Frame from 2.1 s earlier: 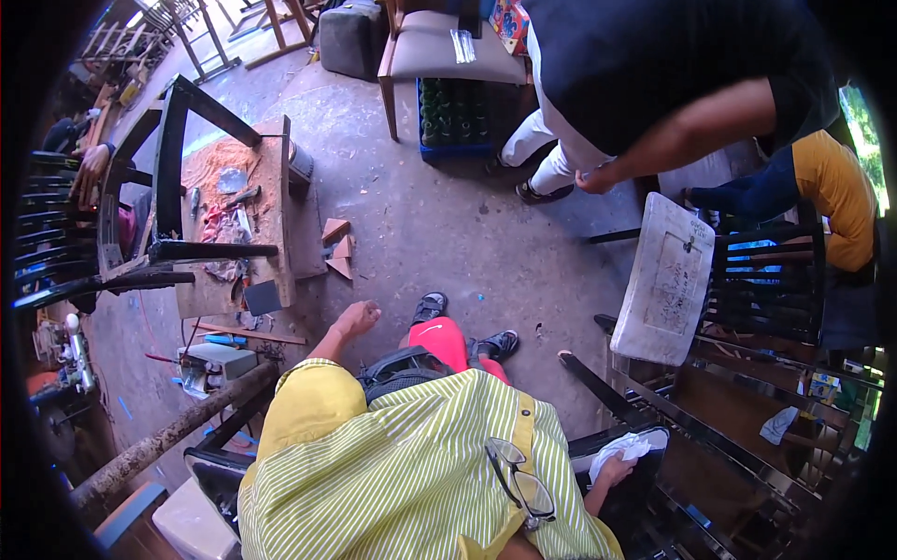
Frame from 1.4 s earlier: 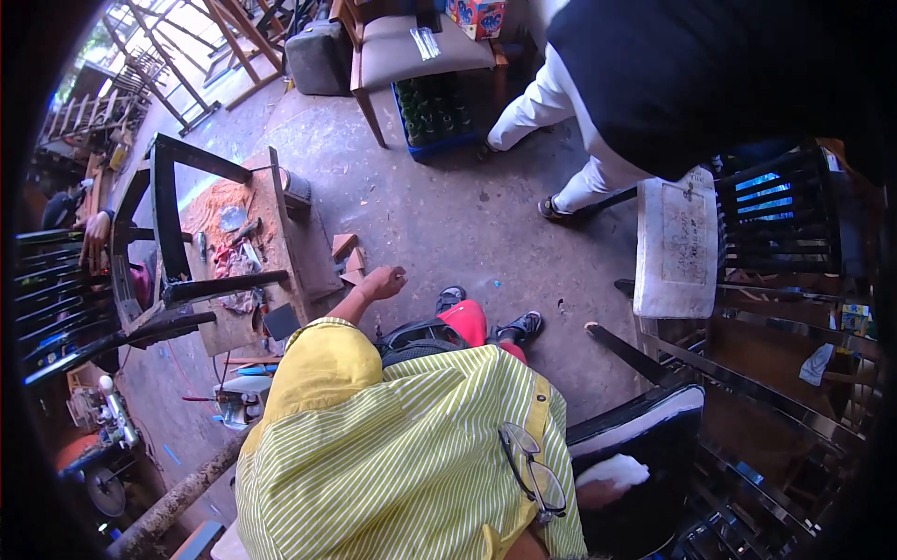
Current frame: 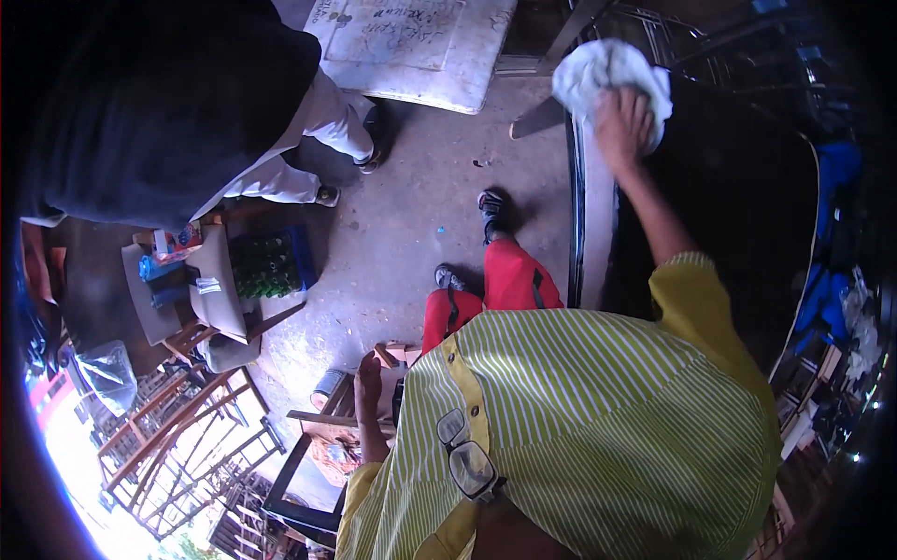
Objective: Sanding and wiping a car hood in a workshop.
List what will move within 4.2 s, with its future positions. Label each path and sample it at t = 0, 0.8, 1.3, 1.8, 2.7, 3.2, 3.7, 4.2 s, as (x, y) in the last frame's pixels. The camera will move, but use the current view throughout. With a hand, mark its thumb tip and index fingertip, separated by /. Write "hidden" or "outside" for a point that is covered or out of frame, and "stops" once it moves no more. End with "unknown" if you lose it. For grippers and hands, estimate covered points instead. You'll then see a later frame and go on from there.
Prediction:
white wiping cloth: (610, 90) (605, 109) (598, 266) (718, 111) (644, 58) (632, 272) (619, 121) (702, 87)
left hand: (376, 362)/(374, 355) (371, 362)/(370, 355) (372, 363)/(371, 359) (378, 333)/(376, 326) (383, 337)/(379, 333) (374, 339)/(371, 332) (379, 340)/(378, 334) (365, 349)/(364, 343)
right hand: (601, 109)/(607, 97) (595, 115)/(604, 90) (590, 279)/(598, 253) (724, 113)/(733, 117) (646, 43)/(658, 48) (634, 273)/(654, 251) (605, 130)/(615, 103) (719, 85)/(713, 80)

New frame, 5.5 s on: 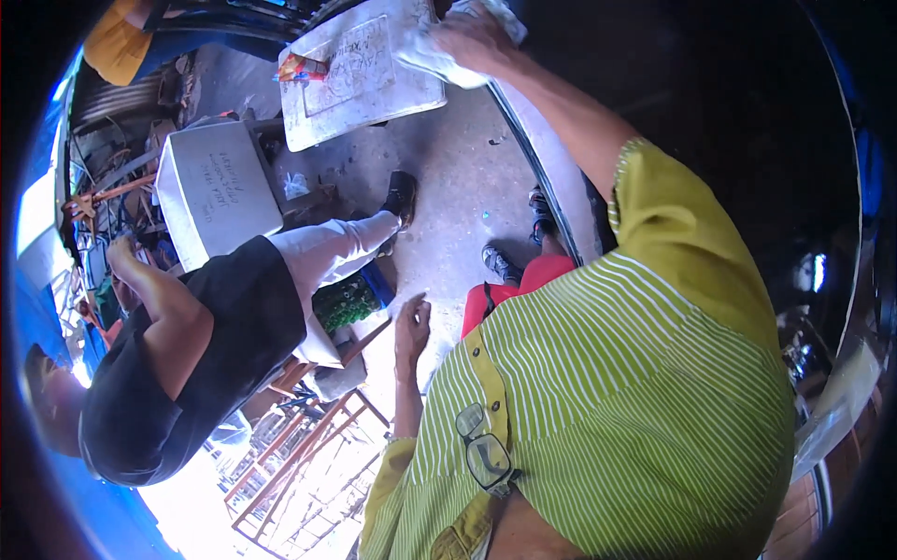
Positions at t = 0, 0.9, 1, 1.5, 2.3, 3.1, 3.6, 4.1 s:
white wiping cloth: (451, 38) (642, 292) (647, 298) (635, 411) (627, 306) (626, 91) outside (791, 163)
left hand: (426, 304)/(424, 297) (534, 363)/(550, 337) (529, 352)/(540, 331) (601, 318)/(610, 293) (488, 309)/(486, 287) (421, 267)/(418, 255) (412, 236)/(410, 227) (472, 117)/(480, 112)
right hand: (446, 50)/(434, 36) (652, 311)/(645, 289) (638, 310)/(652, 298) (626, 421)/(640, 417) (606, 318)/(618, 293) (610, 95)/(618, 62) outside (794, 148)/(808, 166)

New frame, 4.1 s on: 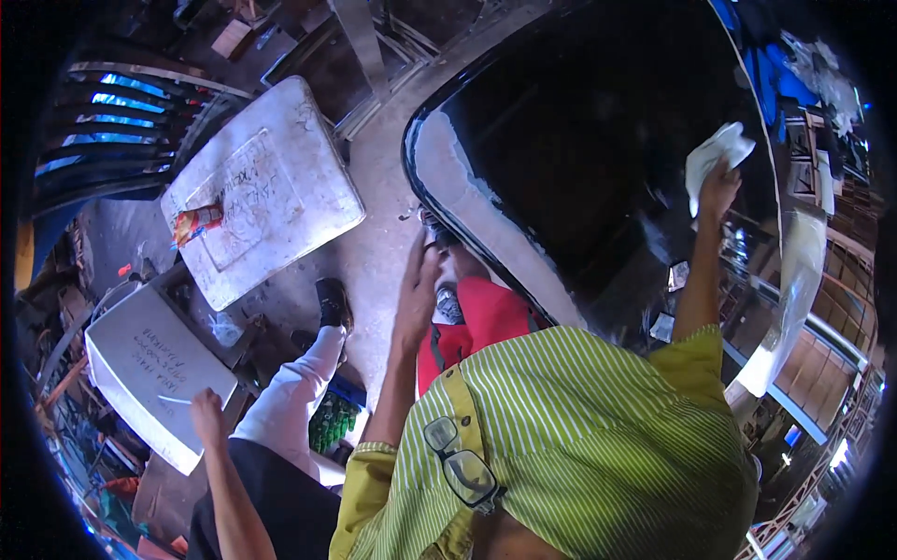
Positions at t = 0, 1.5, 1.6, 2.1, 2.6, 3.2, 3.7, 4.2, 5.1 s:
white wiping cloth: (715, 164) (723, 175) (720, 110) (548, 28) (693, 204) (523, 21) (621, 304) (483, 57) (570, 193)
left hand: (433, 256)/(427, 236) (472, 241)/(439, 218) (473, 243)/(439, 220) (470, 244)/(441, 217) (473, 245)/(446, 219) (470, 248)/(442, 226) (442, 281)/(427, 263) (418, 305)/(403, 292) (443, 338)/(426, 328)
right hand: (718, 153)/(730, 158) (630, 163)/(642, 151) (619, 126)/(630, 114) (566, 7)/(575, 3) (684, 193)/(705, 196) outside (610, 319)/(621, 284) (471, 66)/(475, 40) (564, 202)/(577, 181)

